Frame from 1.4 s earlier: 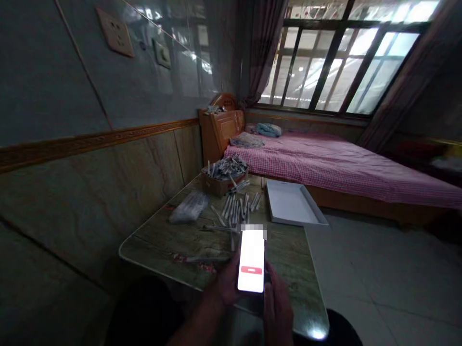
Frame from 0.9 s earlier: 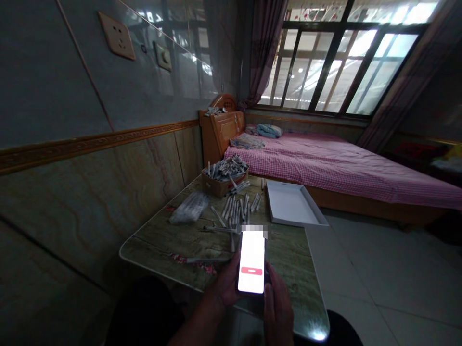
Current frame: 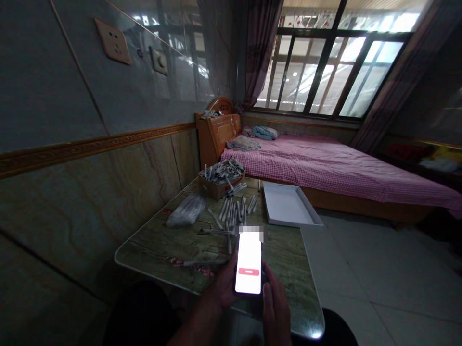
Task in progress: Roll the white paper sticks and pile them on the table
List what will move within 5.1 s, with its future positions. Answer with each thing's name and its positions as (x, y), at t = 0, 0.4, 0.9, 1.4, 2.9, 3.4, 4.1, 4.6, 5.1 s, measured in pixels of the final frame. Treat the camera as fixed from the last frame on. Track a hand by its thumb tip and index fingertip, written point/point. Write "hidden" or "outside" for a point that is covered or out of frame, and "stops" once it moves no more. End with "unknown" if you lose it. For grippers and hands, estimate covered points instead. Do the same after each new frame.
smartphone with lit screen: (249, 261) (250, 263) (265, 271) (319, 309) hidden hidden hidden hidden hidden
white translucent pen-like stick: hidden hidden hidden hidden (237, 243) (237, 243) (238, 237) (248, 232) (240, 237)
left hand: (243, 250)/(258, 260) (245, 250)/(261, 262) (259, 253)/(281, 269) (303, 280)/(328, 300) unknown
right hand: (266, 286)/(264, 269) (276, 275)/(270, 263) (288, 253)/(270, 264) (360, 280)/(308, 258) unknown

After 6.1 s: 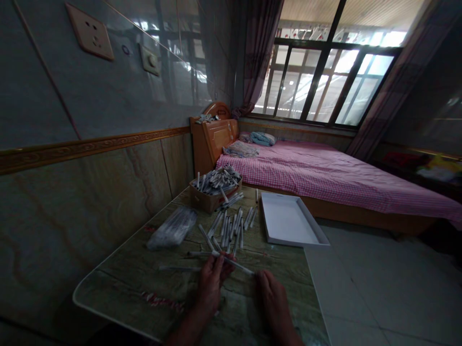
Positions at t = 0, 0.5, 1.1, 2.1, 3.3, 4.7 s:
white translucent pen-like stick: (235, 263) (235, 264) (219, 262) (220, 258) (225, 266) (231, 270)
left hand: (225, 255)/(224, 256) (225, 254)/(223, 255) (211, 246)/(214, 255) (211, 235)/(214, 246) (218, 238)/(223, 248) (222, 238)/(223, 248)
right hand: (258, 271)/(255, 285) (255, 275)/(252, 283) (232, 276)/(234, 299) (236, 270)/(231, 291) (232, 279)/(232, 301) (233, 287)/(241, 311)

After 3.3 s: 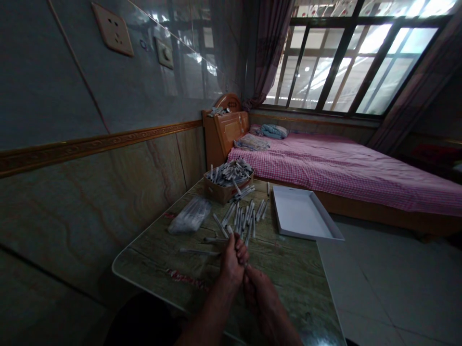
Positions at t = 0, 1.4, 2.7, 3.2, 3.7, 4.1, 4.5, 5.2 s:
white translucent pen-like stick: (239, 252) (245, 256) (245, 261) (242, 264) (244, 264) (246, 246) (253, 266) (260, 269)
left hand: (232, 226)/(236, 236) (235, 227)/(237, 236) (239, 238)/(240, 241) (236, 239)/(236, 245) (237, 237)/(238, 241) (250, 244)/(250, 250) (262, 265)/(257, 274) (265, 270)/(263, 274)
right hand: (246, 263)/(246, 283) (247, 271)/(254, 292) (253, 274)/(252, 296) (246, 281)/(250, 300) (257, 272)/(248, 293) (254, 269)/(251, 277) (259, 251)/(259, 265) (264, 255)/(261, 269)

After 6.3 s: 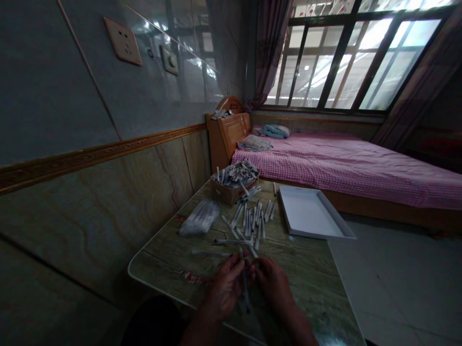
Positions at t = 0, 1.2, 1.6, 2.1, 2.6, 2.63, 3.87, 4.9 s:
white translucent pen-like stick: (244, 277) (244, 261) (247, 259) (248, 257) (247, 265) (248, 265) (244, 254) (279, 251)
thin dark pen refill: hidden hidden hidden hidden hidden hidden (257, 271) (302, 255)
left hand: (246, 260)/(245, 253) (246, 257)/(244, 258) (250, 251)/(248, 257) (249, 247)/(249, 252) (243, 234)/(244, 245) (242, 233)/(243, 244) (237, 238)/(239, 243) (269, 264)/(274, 256)
right hand: (256, 268)/(252, 264) (260, 271)/(259, 288) (257, 277)/(260, 292) (259, 268)/(257, 287) (251, 280)/(251, 295) (252, 280)/(251, 296) (273, 284)/(271, 290) (312, 274)/(312, 283)

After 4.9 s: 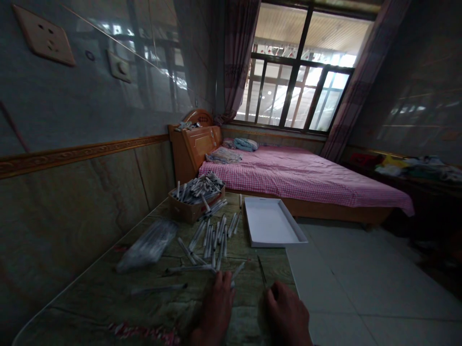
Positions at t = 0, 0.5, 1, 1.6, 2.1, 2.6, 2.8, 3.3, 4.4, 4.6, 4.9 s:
white translucent pen-like stick: (238, 271) (252, 266) (248, 269) stops
white translucent pen-like stick: (196, 268) (196, 268) (196, 268) (194, 275) (195, 276) (201, 296) (202, 294) (196, 311) (150, 285) (156, 300) (197, 304)
left hand: (230, 288)/(236, 276) (252, 276)/(254, 263) (213, 299)/(227, 288) (174, 299)/(188, 289) (201, 283)/(206, 276) (197, 274)/(202, 286) (194, 275)/(199, 293) (198, 275)/(201, 293) (170, 240)/(173, 257) (189, 254)/(193, 264) (218, 290)/(221, 290)
right hand: (272, 289)/(272, 300) (269, 285)/(265, 284) (251, 283)/(246, 269) (238, 281)/(235, 276) (228, 285)/(226, 292) (211, 299)/(209, 292) (209, 302)/(206, 299) (213, 311)/(208, 308) (205, 317)/(201, 328) (225, 297)/(223, 306) (240, 292)/(236, 290)

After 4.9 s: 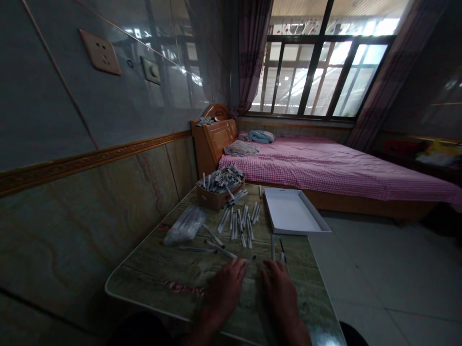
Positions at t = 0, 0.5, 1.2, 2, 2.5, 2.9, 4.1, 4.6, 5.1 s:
white translucent pen-like stick: (245, 259) (253, 271) (233, 259) stops
left hand: (246, 265)/(249, 265) (245, 270)/(251, 263) (241, 260)/(243, 266) (243, 256)/(244, 264) (244, 257)/(244, 267) (242, 256)/(242, 266) (242, 257)/(242, 267) (240, 256)/(239, 265) (235, 253)/(236, 259)
right hand: (265, 269)/(261, 267) (264, 265)/(264, 283) (252, 270)/(248, 284) (251, 268)/(249, 286) (253, 270)/(251, 286) (254, 268)/(253, 286) (251, 271)/(251, 284) (244, 272)/(249, 286) (249, 274)/(248, 276)

